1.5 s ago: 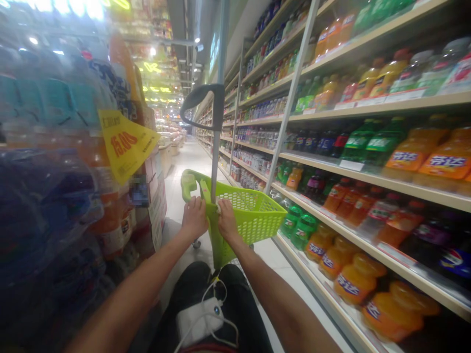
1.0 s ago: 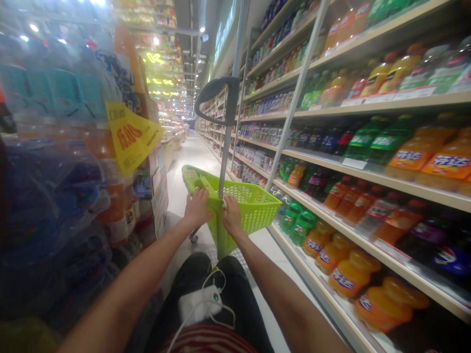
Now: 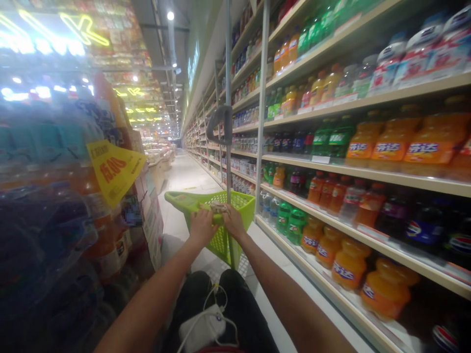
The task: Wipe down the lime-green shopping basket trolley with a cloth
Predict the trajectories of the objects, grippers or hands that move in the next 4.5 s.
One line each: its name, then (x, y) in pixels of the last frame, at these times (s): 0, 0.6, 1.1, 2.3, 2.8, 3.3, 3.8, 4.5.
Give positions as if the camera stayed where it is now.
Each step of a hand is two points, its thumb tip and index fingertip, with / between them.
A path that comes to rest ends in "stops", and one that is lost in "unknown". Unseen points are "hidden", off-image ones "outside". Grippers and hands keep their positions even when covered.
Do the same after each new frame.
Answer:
lime-green shopping trolley: (217, 218) (210, 221) (210, 222) (214, 223) (213, 224) (210, 226) (212, 227) (215, 229)
small pale patterned cloth: (221, 209) (222, 210) (225, 212) (232, 207) (231, 206) (219, 207) (209, 207) (217, 207)
left hand: (217, 224)/(213, 215) (218, 220)/(214, 208) (214, 225)/(211, 205) (214, 229)/(214, 207) (198, 230)/(198, 208) (197, 231)/(197, 210) (202, 224)/(205, 204) (223, 218)/(222, 202)
right hand: (224, 211)/(219, 204) (228, 218)/(221, 208) (230, 221)/(222, 207) (236, 215)/(229, 203) (234, 215)/(229, 203) (224, 215)/(217, 203) (206, 215)/(204, 203) (224, 217)/(219, 206)

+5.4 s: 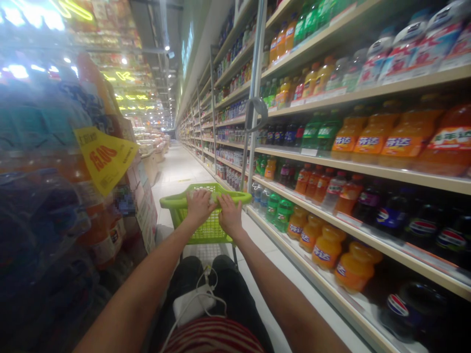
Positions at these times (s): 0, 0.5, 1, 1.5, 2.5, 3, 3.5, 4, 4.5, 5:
small pale patterned cloth: (197, 194) (180, 199) (180, 200) (183, 202) (206, 200) (197, 198) (199, 199) (215, 199) (204, 198) (212, 197)
left hand: (215, 203)/(213, 195) (185, 203)/(186, 195) (181, 204)/(183, 194) (187, 206)/(187, 195) (207, 204)/(209, 196) (197, 204)/(200, 194) (199, 205)/(201, 195) (214, 206)/(216, 197) (205, 204)/(199, 188) (196, 212)/(191, 195)
right hand: (223, 212)/(217, 197) (223, 211)/(217, 197) (224, 212)/(219, 197) (226, 213)/(219, 198) (230, 211)/(226, 197) (232, 211)/(228, 197) (233, 211)/(228, 198) (233, 212)/(229, 198) (202, 202)/(202, 192) (213, 205)/(209, 197)

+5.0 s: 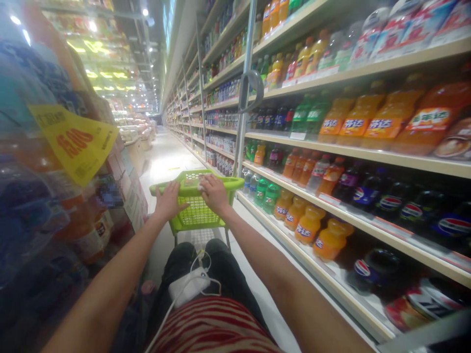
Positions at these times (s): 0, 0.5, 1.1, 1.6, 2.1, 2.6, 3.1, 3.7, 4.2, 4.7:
lime-green shopping trolley: (196, 203) (198, 201) (197, 201) (198, 202) (197, 202) (193, 198) (195, 191) stops
small pale patterned cloth: (203, 183) (210, 185) (211, 189) (201, 186) (206, 185) (204, 182) (196, 184) (200, 183) (204, 183) (222, 177)
left hand: (188, 200)/(181, 183) (191, 201)/(183, 183) (177, 197)/(169, 184) (180, 197)/(172, 185) (174, 197)/(170, 186) (175, 193)/(172, 185) (190, 191)/(188, 182) (199, 194)/(197, 179) (201, 196)/(200, 180) (209, 194)/(208, 180)
right hand: (205, 191)/(200, 184) (214, 192)/(207, 183) (217, 195)/(209, 188) (204, 194)/(197, 182) (212, 192)/(205, 181) (210, 188)/(202, 179) (202, 188)/(194, 180) (205, 187)/(198, 180) (209, 186)/(202, 179) (225, 182)/(220, 175)

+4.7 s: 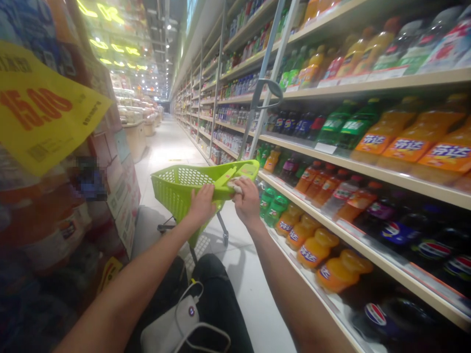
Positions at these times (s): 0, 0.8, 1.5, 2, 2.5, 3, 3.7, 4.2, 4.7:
small pale patterned cloth: (235, 186) (230, 187) (234, 185) (218, 211) (223, 209) (216, 218) (218, 215) (221, 198) (217, 210)
left hand: (213, 203)/(215, 186) (209, 202)/(209, 187) (209, 202)/(213, 187) (208, 203)/(213, 187) (223, 200)/(231, 203) (223, 220)/(225, 216) (207, 222)/(209, 213) (208, 221)/(212, 211) (220, 214)/(219, 208)
right hand: (238, 193)/(232, 183) (231, 192)/(225, 183) (233, 195)/(228, 186) (219, 220)/(212, 214) (227, 215)/(222, 201) (220, 224)/(214, 212) (220, 217)/(215, 215) (221, 202)/(216, 197) (218, 216)/(214, 208)

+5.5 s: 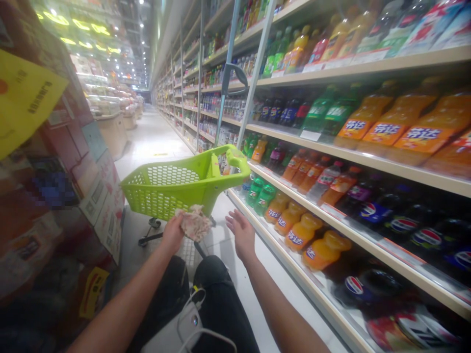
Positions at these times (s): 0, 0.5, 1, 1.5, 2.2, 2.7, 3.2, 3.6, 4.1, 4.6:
small pale patterned cloth: (195, 224) (201, 242) (219, 281) (219, 272) (227, 274) (213, 271) (218, 270) (212, 265) (214, 258) (202, 250)
left hand: (186, 213)/(186, 213) (194, 207)/(197, 206) (203, 280)/(204, 286) (195, 262)/(196, 259) (211, 287)/(214, 289) (208, 271)/(203, 265) (210, 273)/(203, 266) (211, 267)/(207, 268) (213, 257)/(209, 256) (209, 239)/(209, 242)
right hand: (231, 219)/(230, 210) (221, 229)/(215, 229) (241, 287)/(234, 293) (248, 267)/(245, 261) (255, 264)/(254, 256) (225, 263)/(225, 264) (233, 264)/(231, 256) (215, 276)/(208, 274) (220, 256)/(221, 249) (209, 253)/(202, 239)

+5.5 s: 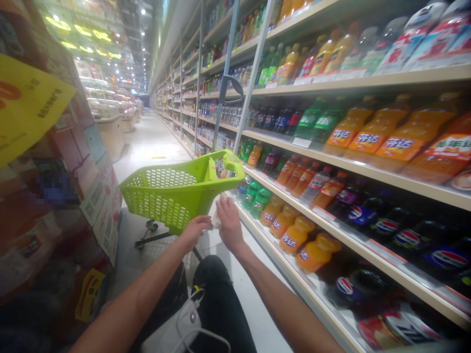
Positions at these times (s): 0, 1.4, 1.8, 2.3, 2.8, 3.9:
small pale patterned cloth: (215, 218) (206, 195) (202, 208) (206, 194) (205, 195) (216, 186)
left hand: (210, 227)/(212, 222) (185, 222)/(188, 208) (184, 222)/(188, 208) (185, 221)/(189, 204) (184, 220)/(188, 203) (187, 205)/(187, 187)
right hand: (220, 224)/(212, 208) (207, 203)/(199, 193) (203, 215)/(196, 207) (206, 198)/(200, 188) (205, 202)/(198, 192) (216, 190)/(210, 179)

